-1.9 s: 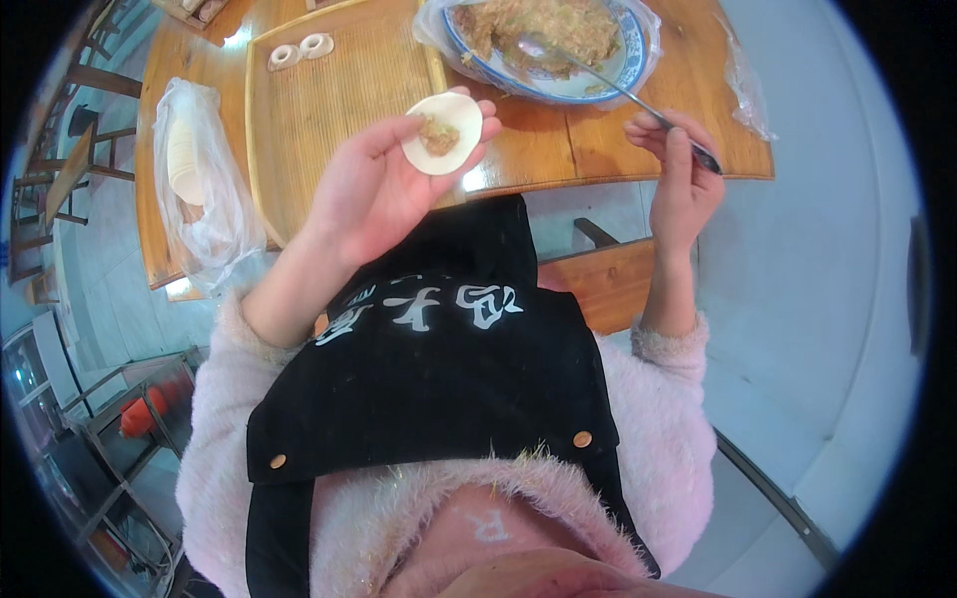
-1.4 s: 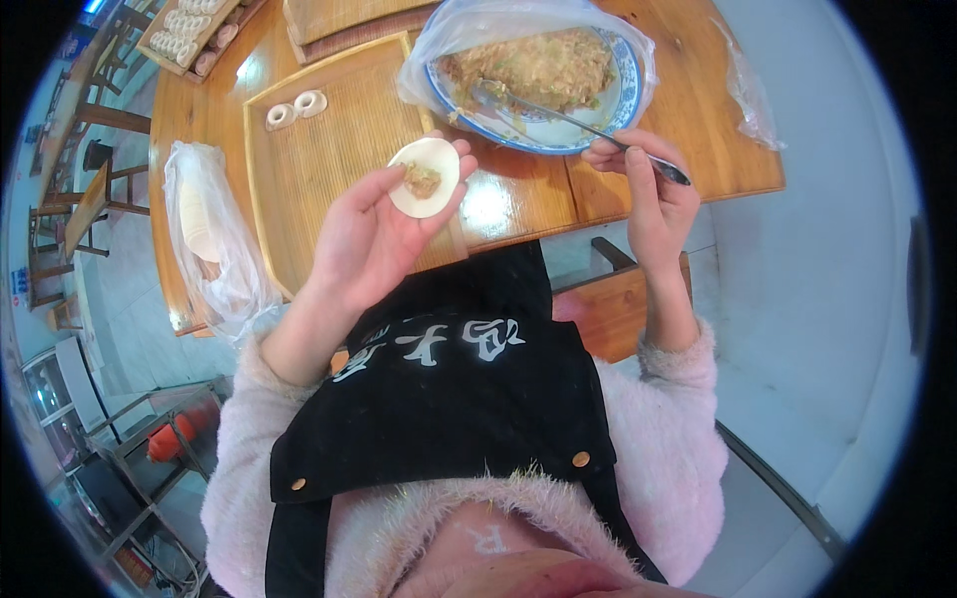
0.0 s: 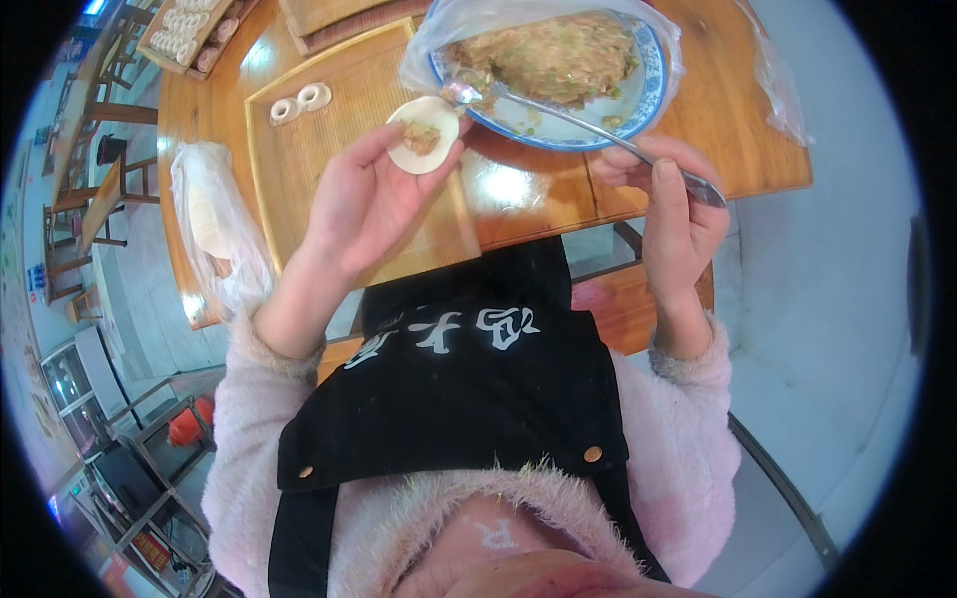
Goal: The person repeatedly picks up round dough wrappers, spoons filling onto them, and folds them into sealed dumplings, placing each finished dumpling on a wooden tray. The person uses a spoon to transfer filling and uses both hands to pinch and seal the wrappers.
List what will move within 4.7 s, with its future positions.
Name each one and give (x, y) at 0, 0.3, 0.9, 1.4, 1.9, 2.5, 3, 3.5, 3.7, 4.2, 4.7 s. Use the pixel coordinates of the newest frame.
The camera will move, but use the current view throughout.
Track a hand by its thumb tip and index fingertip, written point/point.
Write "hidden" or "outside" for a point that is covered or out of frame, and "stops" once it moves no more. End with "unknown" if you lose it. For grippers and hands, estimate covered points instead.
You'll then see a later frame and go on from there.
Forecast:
long metal spoon: (586, 129) (519, 166) (365, 274) (338, 332) (381, 332) (549, 143) (568, 110) (568, 135) (536, 184) (515, 215) (426, 332)
dough wrapper with filling (dumpling): (422, 135) (416, 138) (407, 152) (398, 162) (399, 166) (399, 157) (407, 150) (439, 143) (441, 142) (433, 148) (429, 156)
left hand: (392, 121)/(443, 104) (385, 125)/(436, 105) (377, 141)/(426, 110) (357, 150)/(416, 114) (351, 150)/(415, 116) (364, 145)/(420, 115) (376, 136)/(430, 113) (412, 127)/(458, 116) (415, 127)/(457, 113) (402, 135)/(454, 114) (387, 146)/(442, 110)
right hand: (659, 168)/(642, 138) (627, 198)/(605, 175) (616, 247)/(590, 225) (627, 268)/(603, 246) (627, 280)/(597, 266) (654, 167)/(637, 151) (660, 159)/(641, 134) (658, 204)/(642, 178) (626, 237)/(610, 218) (657, 280)/(644, 245) (651, 308)/(636, 274)

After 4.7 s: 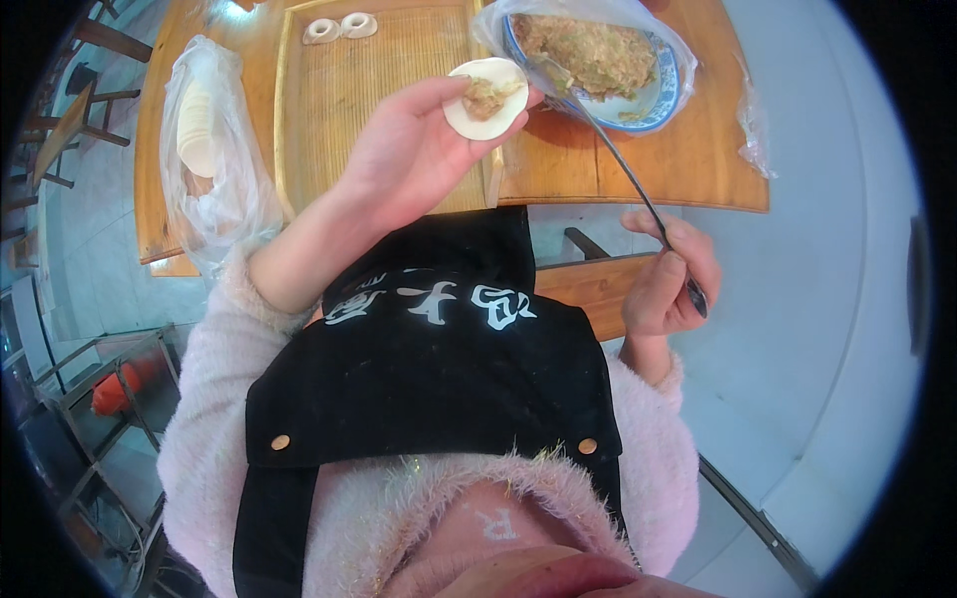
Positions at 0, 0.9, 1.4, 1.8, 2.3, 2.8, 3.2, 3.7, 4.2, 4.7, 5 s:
long metal spoon: (630, 176) (550, 186) (598, 171) (642, 120) stops
dough wrapper with filling (dumpling): (486, 99) (485, 90) (482, 90) (481, 91) (493, 101) (493, 119) (495, 114) (500, 119) (510, 128) (511, 119) (507, 117)
left hand: (460, 75)/(501, 65) (457, 68)/(508, 60) (447, 67)/(500, 55) (440, 62)/(506, 53) (448, 65)/(524, 61) (446, 84)/(526, 78) (444, 83)/(526, 76) (448, 88)/(528, 79) (453, 96)/(529, 86) stops
right hand: (675, 254)/(669, 222) (590, 256)/(595, 244) (681, 259)/(676, 230) (710, 153)/(695, 136) (667, 149)/(668, 142) (503, 182)/(487, 172) (516, 168)/(498, 160) (522, 166)/(505, 158) (508, 160)/(522, 152) (535, 131)/(540, 128) (532, 124)/(543, 106)

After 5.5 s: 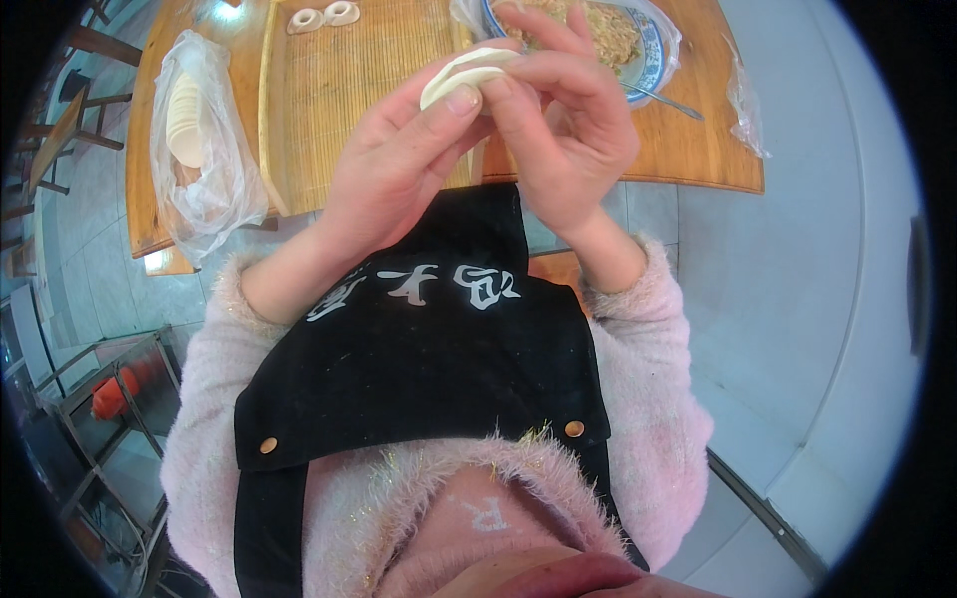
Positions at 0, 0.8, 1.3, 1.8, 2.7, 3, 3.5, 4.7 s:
dough wrapper with filling (dumpling): (467, 76) (474, 70) (460, 65) (468, 67) (477, 46) (474, 46) (474, 57) (462, 100)
left hand: (454, 96)/(502, 50) (427, 60)/(491, 33) (436, 60)/(492, 28) (423, 54)/(485, 31) (431, 25)/(490, 6) (423, 27)/(488, 4) (418, 35)/(487, 7) (437, 97)/(441, 88)
right hand: (499, 85)/(523, 64) (498, 79)/(530, 47) (496, 61)/(530, 37) (499, 53)/(505, 27) (544, 73)/(532, 49) (506, 79)/(503, 43) (500, 80)/(505, 62) (487, 99)/(489, 77)

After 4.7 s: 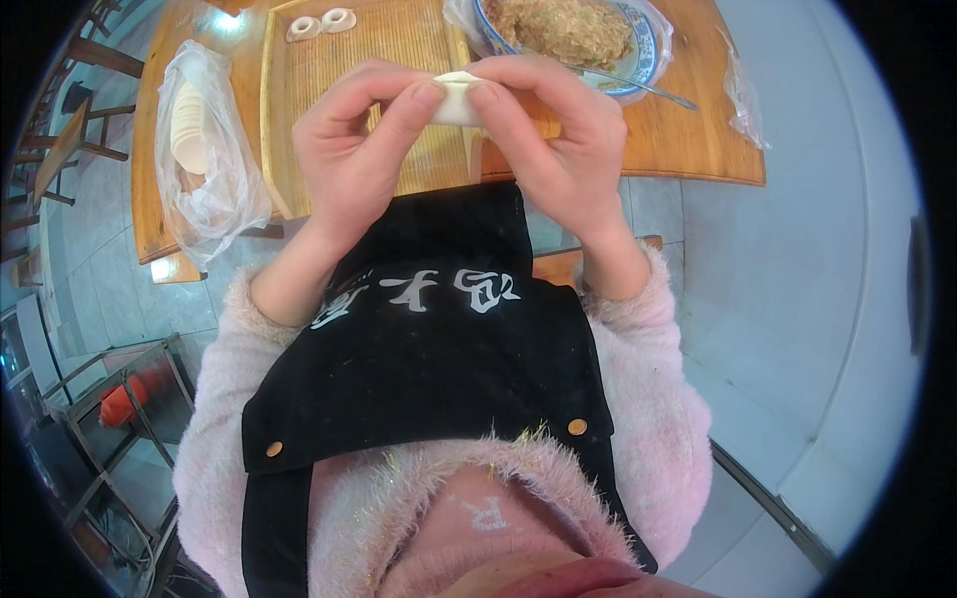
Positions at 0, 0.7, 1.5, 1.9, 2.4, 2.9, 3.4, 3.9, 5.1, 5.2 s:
dough wrapper with filling (dumpling): (455, 99) (444, 107) (448, 111) (452, 103) (452, 85) (438, 91) (427, 103) (426, 87) (418, 103) (413, 102)
left hand: (430, 97)/(434, 88) (436, 98)/(440, 87) (439, 98)/(446, 87) (435, 88)/(449, 84) (415, 87)/(447, 73) (434, 92)/(466, 92) (438, 95)/(464, 96) (435, 100)/(458, 76) (408, 129)/(426, 94) (408, 129)/(425, 97)
right hand: (478, 96)/(479, 75) (466, 91)/(467, 76) (472, 94)/(468, 83) (470, 93)/(473, 85) (493, 85)/(489, 74) (487, 82)/(485, 81) (477, 90)/(480, 88) (497, 84)/(482, 66) (495, 118)/(474, 70) (487, 123)/(473, 72)

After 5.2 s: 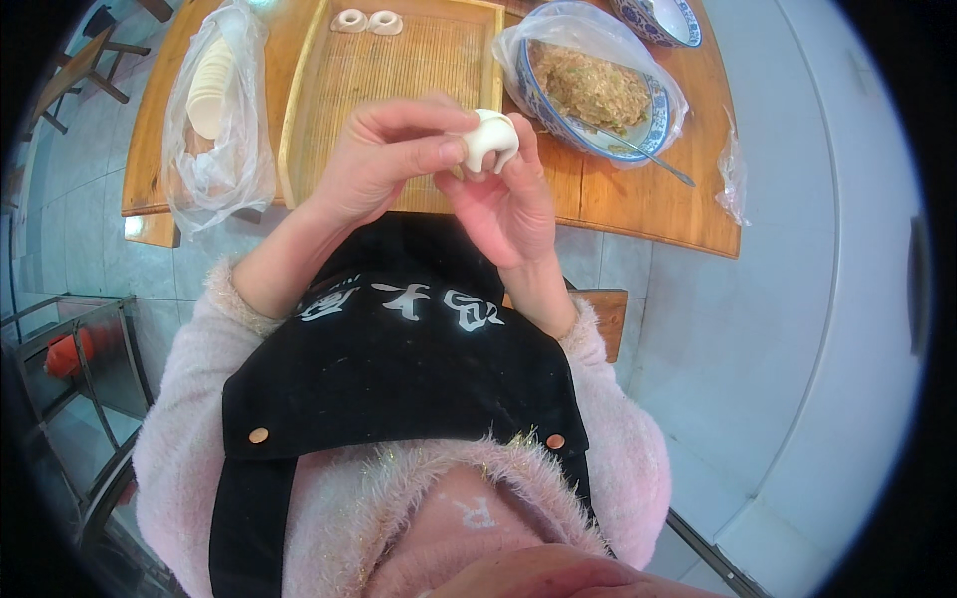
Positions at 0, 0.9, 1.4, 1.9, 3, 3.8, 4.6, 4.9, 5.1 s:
dough wrapper with filling (dumpling): (489, 139) (470, 117) (451, 119) (415, 109) (423, 24) stops
left hand: (447, 154)/(471, 128) (447, 147)/(447, 112) (436, 153)/(425, 103) (394, 150)/(367, 78) (389, 185)/(401, 140) (284, 231)/(291, 213) (283, 243)/(288, 232) (271, 249)/(279, 235) (270, 248)/(278, 238)
right hand: (517, 165)/(516, 115) (481, 143)/(485, 94) (445, 131)/(448, 84) (421, 107)/(404, 86) (420, 21)/(422, 3) (225, 102)/(202, 102) (195, 104)/(188, 96) (206, 115)/(190, 115) (222, 105)/(208, 107)

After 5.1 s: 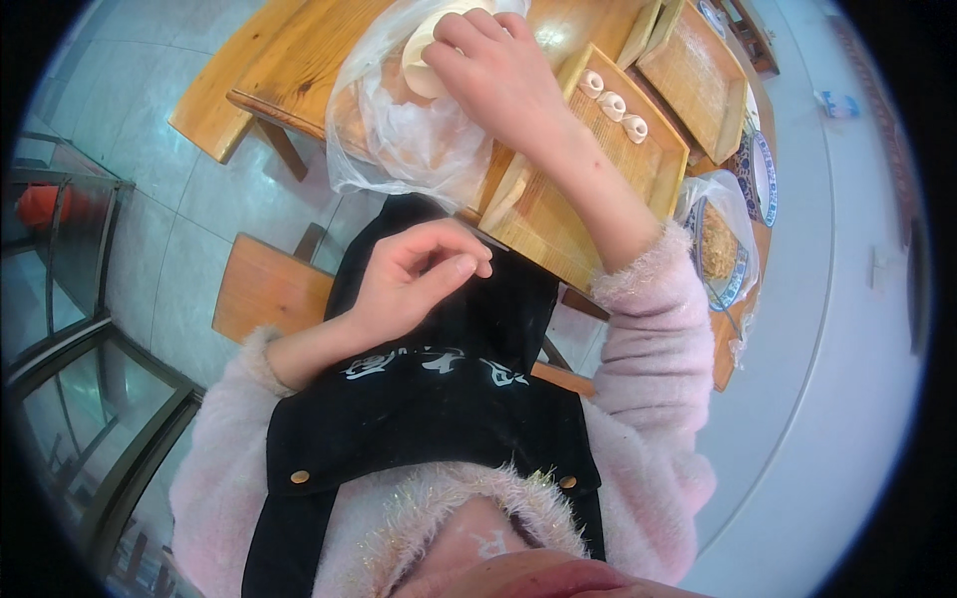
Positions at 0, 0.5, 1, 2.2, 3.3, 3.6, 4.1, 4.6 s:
plain round dough wrapper: (429, 66) (423, 67) (427, 67) (422, 73) (572, 264) (609, 301) (644, 297) (660, 263)
left hand: (469, 264)/(482, 258) (402, 65)/(407, 40) (411, 67)/(408, 48) (393, 74)/(384, 55) (566, 244)/(584, 229) (624, 292)/(621, 272) (662, 280)/(653, 279) (676, 237)/(667, 248)
right hand: (454, 68)/(441, 58) (453, 89)/(440, 77) (454, 104)/(441, 88) (462, 110)/(450, 95) (566, 305)/(581, 302) (701, 318)/(702, 317) (729, 328)/(726, 314) (705, 318)/(709, 310)

